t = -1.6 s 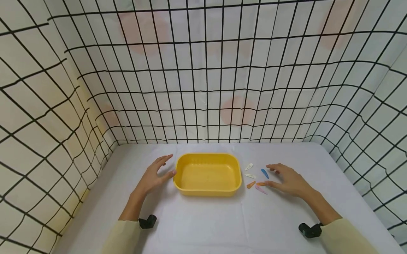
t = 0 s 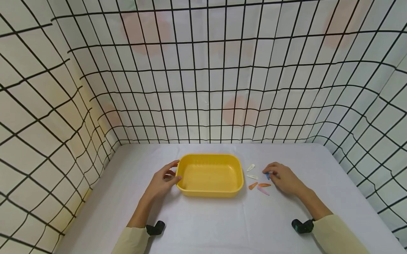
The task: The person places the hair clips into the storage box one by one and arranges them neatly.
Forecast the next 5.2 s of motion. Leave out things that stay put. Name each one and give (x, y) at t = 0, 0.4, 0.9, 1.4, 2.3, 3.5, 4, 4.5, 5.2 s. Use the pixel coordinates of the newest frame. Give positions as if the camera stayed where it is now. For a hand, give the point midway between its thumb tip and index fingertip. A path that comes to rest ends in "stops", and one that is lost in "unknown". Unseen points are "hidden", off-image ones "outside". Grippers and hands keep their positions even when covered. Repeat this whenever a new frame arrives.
blue hair clip: (268, 175) (270, 176) (270, 172) (264, 168) (236, 163) (193, 173) (188, 178) stops
right hand: (269, 174) (273, 175) (274, 174) (268, 170) (239, 162) (197, 171) (192, 176) (192, 178) (201, 172)

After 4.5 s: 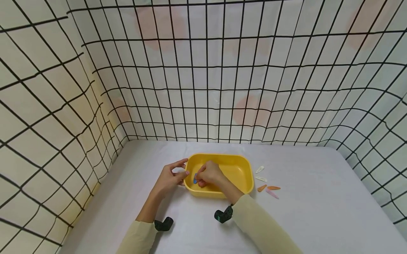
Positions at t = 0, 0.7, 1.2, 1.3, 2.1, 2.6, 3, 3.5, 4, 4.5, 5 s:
white hair clip: (261, 179) (261, 179) (261, 179) (261, 179) (261, 179) (261, 179) (260, 179) (259, 178) (261, 175) (263, 170) (258, 168)
right hand: (199, 177) (209, 172) (232, 164) (237, 163) (262, 168) (264, 173) (263, 177) (263, 179) (266, 177) (266, 173) (260, 168)

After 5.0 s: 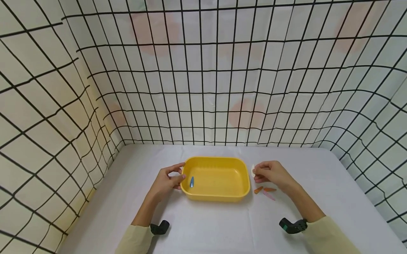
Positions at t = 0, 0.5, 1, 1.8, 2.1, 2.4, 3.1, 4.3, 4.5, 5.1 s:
white hair clip: (254, 170) (243, 167) (227, 166) (209, 172) (203, 176) (199, 179) stops
right hand: (256, 170) (246, 167) (231, 166) (212, 171) (206, 176) (202, 180) (200, 181) (213, 173) (218, 171) (246, 168)

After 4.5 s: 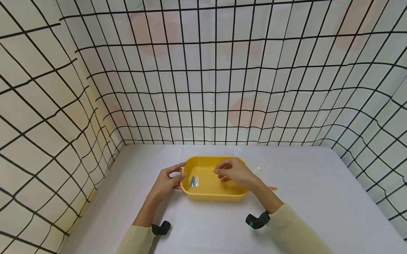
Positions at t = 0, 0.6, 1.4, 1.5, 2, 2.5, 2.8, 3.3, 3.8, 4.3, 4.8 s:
orange hair clip: (272, 188) (272, 188) (272, 188) (269, 189) (267, 186) (270, 186) (271, 185) (272, 184) (274, 183) (270, 179) (262, 171)
right hand: (218, 170) (246, 168) (272, 185) (273, 186) (271, 182) (273, 182) (275, 183) (275, 182) (276, 180) (272, 174) (263, 167)

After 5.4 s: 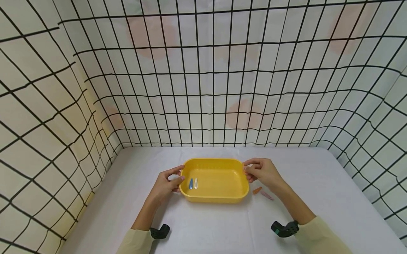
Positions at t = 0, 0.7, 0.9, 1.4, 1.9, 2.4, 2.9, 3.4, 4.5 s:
orange hair clip: (245, 169) (225, 171) (220, 173) (208, 178) (204, 182) (201, 183) stops
right hand: (247, 167) (227, 169) (222, 169) (212, 175) (207, 180) (205, 182) (204, 182) (206, 179) (242, 168)

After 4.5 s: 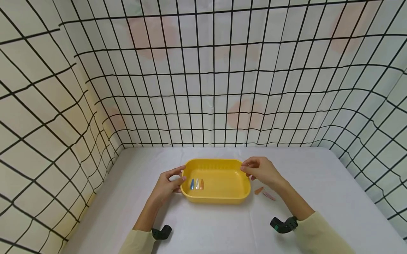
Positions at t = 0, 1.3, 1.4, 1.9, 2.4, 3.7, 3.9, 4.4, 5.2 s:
orange hair clip: (259, 190) (258, 191) (259, 191) (258, 191) (257, 189) (259, 185) (258, 180) (256, 173) (231, 171)
right hand: (244, 168) (264, 187) (262, 186) (261, 189) (259, 188) (261, 185) (261, 183) (258, 170) (233, 167)

